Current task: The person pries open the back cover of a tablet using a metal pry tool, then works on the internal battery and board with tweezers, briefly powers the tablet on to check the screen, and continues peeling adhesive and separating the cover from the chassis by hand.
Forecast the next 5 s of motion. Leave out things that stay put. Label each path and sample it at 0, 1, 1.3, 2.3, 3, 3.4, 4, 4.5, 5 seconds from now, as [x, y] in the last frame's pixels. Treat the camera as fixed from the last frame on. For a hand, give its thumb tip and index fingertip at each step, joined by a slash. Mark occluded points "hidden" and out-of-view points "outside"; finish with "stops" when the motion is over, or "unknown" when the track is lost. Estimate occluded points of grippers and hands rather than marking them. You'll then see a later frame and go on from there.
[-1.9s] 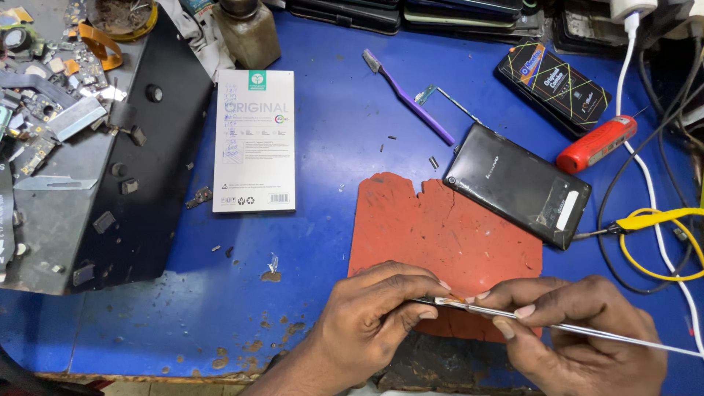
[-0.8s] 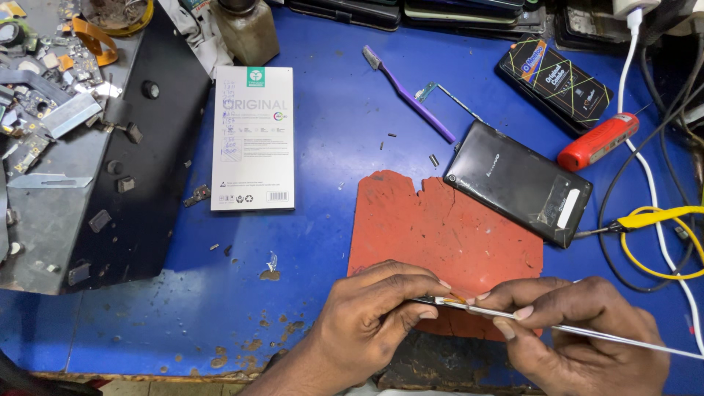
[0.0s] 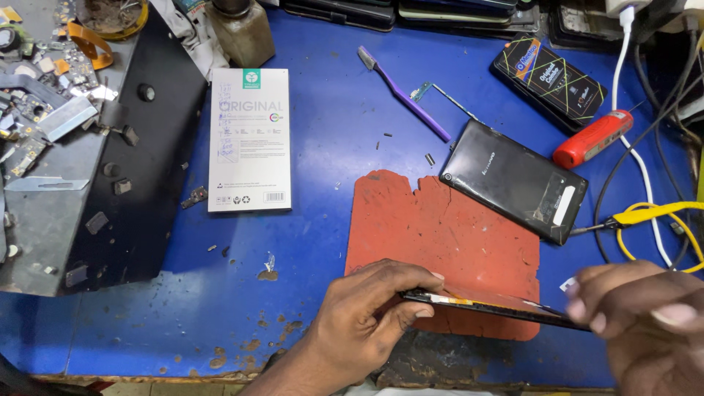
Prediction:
opened tablet with exposed battery: [492, 308] [472, 306] [471, 308] [477, 311] [475, 287] [450, 270] [442, 272] [448, 275] [445, 279]
metal tweezers: hidden [505, 383] [509, 380] [539, 375] [524, 384] [473, 369] [459, 375] [543, 229] [525, 215]
left hand: [428, 308]/[432, 282] [417, 307]/[428, 302] [420, 307]/[428, 303] [415, 308]/[426, 306] [423, 309]/[430, 281] [387, 312]/[397, 246] [360, 315]/[378, 247] [359, 293]/[371, 233] [362, 257]/[379, 200]
right hand: [582, 307]/[603, 289] [461, 326]/[459, 296] [461, 320]/[468, 294] [491, 330]/[505, 298] [496, 318]/[507, 294] [465, 310]/[469, 294] [466, 333]/[451, 301] [507, 247]/[530, 184] [508, 238]/[523, 160]

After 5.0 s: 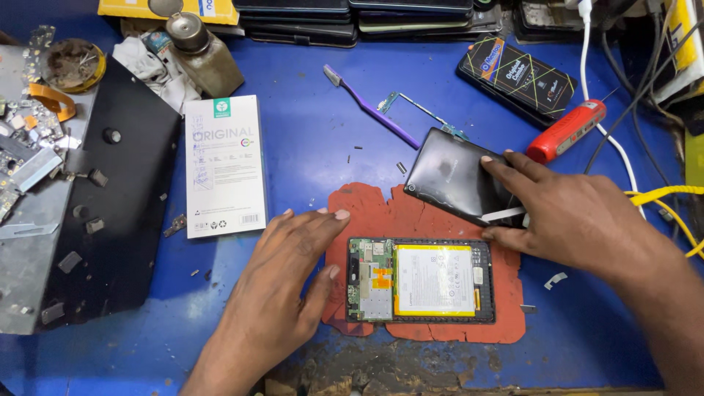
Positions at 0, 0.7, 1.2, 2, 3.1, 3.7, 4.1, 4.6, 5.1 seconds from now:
black tablet back cover: [479, 181] [475, 184] [472, 190] [455, 245] [379, 224] [409, 264] [405, 275] [315, 247] [353, 259]
metal tweezers: [504, 213] [497, 198] [491, 200] [392, 229] hidden [431, 183] stops
tiny black side button: [357, 147] [357, 147] [357, 147] [357, 147] [357, 147] [357, 147] [357, 147] [392, 150] [433, 154]
left hand: [332, 271]/[340, 214] [359, 233]/[383, 179] [366, 220]/[389, 168] [389, 247]/[396, 204] [325, 192]/[337, 181] [376, 229]/[389, 223] [379, 240]/[389, 233] [276, 200]/[293, 198] [307, 212]/[326, 207]
right hand: [488, 238]/[498, 157] [493, 242]/[494, 152] [482, 249]/[488, 148] [505, 269]/[432, 223] [470, 205]/[474, 189] [423, 225]/[431, 204] [413, 238]/[421, 222] [362, 148]/[362, 137] [407, 136]/[414, 129]

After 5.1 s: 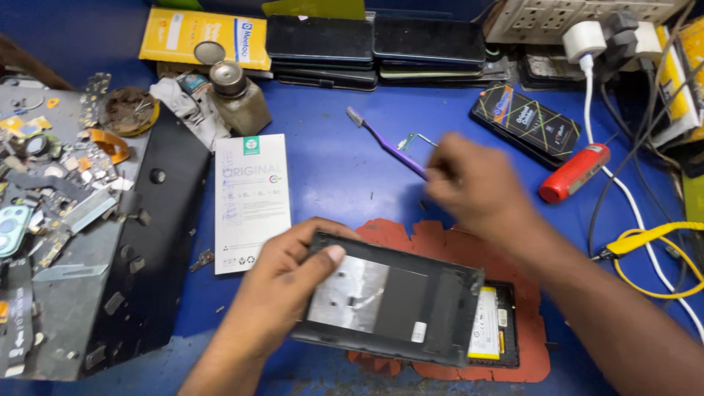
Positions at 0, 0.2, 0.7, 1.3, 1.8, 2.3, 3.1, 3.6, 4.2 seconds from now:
black tablet back cover: [389, 299] [429, 304] [440, 311] [438, 312] [437, 312] [438, 315] [452, 316] stops
tiny black side button: [457, 194] [476, 197] [467, 250] [471, 241] [473, 240] [476, 239] [449, 265] [422, 264] [421, 265]
left hand: [339, 251]/[356, 245] [373, 260]/[388, 253] [390, 275]/[407, 269] [393, 277]/[406, 270] [390, 278]/[404, 270] [391, 280]/[405, 271] [406, 283]/[419, 272] [410, 283]/[421, 270] [413, 285]/[414, 269]
right hand: [429, 176]/[435, 169] [485, 200]/[486, 186] [483, 246]/[477, 222] [489, 241]/[473, 228] [491, 237]/[472, 230] [492, 238]/[473, 229] [465, 270]/[457, 254] [437, 271]/[432, 255] [433, 273]/[430, 259]

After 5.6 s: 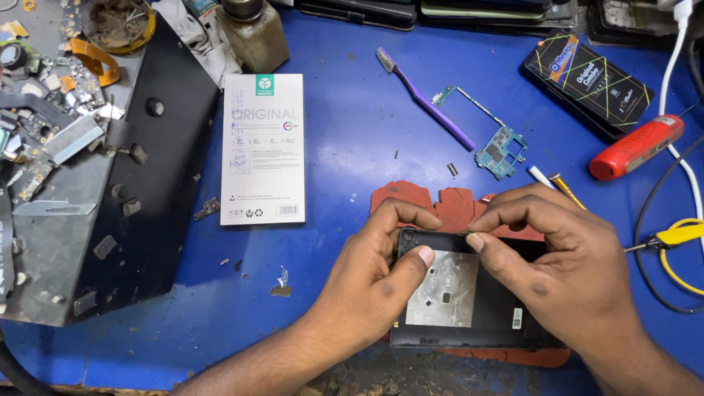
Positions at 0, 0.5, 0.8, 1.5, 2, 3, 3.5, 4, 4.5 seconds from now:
black tablet back cover: [473, 290] [476, 297] [476, 298] [513, 238] [516, 250] [525, 264] [486, 315] [507, 307] [494, 312]
left hand: [426, 254]/[431, 228] [433, 257]/[462, 235] [430, 264]/[451, 228] [420, 278]/[454, 230] [443, 279]/[462, 229] [446, 294]/[466, 243] [447, 284]/[449, 210] [462, 392]/[461, 199] [484, 383]/[458, 206]
right hand: [476, 240]/[482, 226] [483, 242]/[490, 223] [486, 249]/[489, 232] [490, 310]/[504, 298] [475, 274]/[527, 304] [481, 282]/[520, 319] [472, 259]/[509, 215] [496, 238]/[522, 191] [486, 243]/[512, 205]

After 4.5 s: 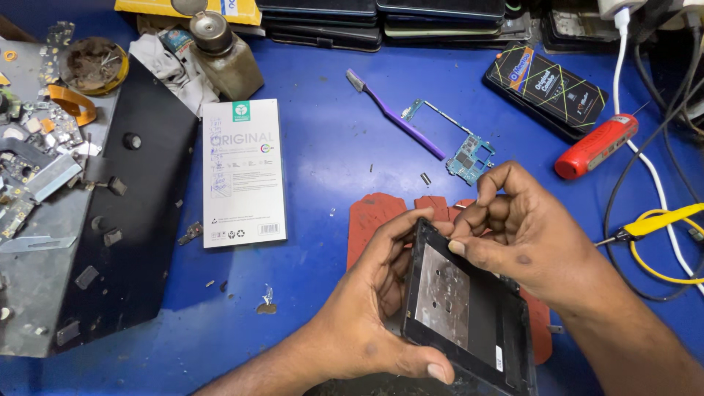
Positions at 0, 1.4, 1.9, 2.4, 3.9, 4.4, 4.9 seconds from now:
black tablet back cover: [468, 311] [467, 306] [465, 305] [457, 300] [346, 257] [255, 199] [295, 213]
left hand: [448, 377]/[428, 212] [427, 351]/[420, 208] [427, 355]/[420, 205] [405, 341]/[408, 198] [224, 289]/[296, 143] [80, 257]/[177, 102] [157, 261]/[229, 112]
right hand: [460, 246]/[482, 207] [458, 238]/[482, 211] [458, 239]/[481, 211] [474, 214]/[490, 195] [430, 164]/[429, 157] [389, 174]/[381, 165] [400, 179]/[402, 170]

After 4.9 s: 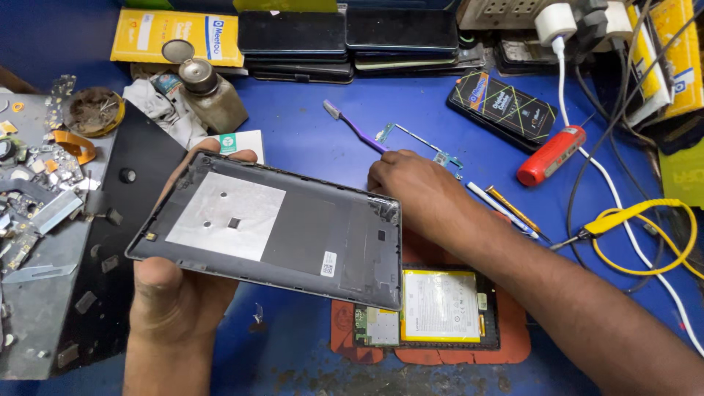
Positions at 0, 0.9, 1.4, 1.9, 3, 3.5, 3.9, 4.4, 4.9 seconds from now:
black tablet back cover: [275, 229] [397, 266] [439, 264] [427, 272] [439, 288] [443, 294] [447, 297] [449, 300] [453, 300]
tiny black side button: hidden [479, 182] [481, 201] [457, 208] [435, 214] [429, 221] hidden hidden hidden
left hand: [152, 274]/[214, 144] [315, 275]/[346, 177] [376, 270]/[389, 181] [361, 288]/[383, 195] [396, 314]/[403, 209] [405, 322]/[410, 216] [412, 326]/[414, 219] [430, 346]/[424, 221] [437, 347]/[421, 221]
right hand: [377, 196]/[379, 188] [483, 188]/[477, 173] [486, 207]/[471, 193] [465, 221]/[452, 215] [450, 232]/[441, 216] [447, 232]/[438, 218] [444, 239]/[441, 213] [443, 244]/[450, 218] [442, 245]/[451, 218]

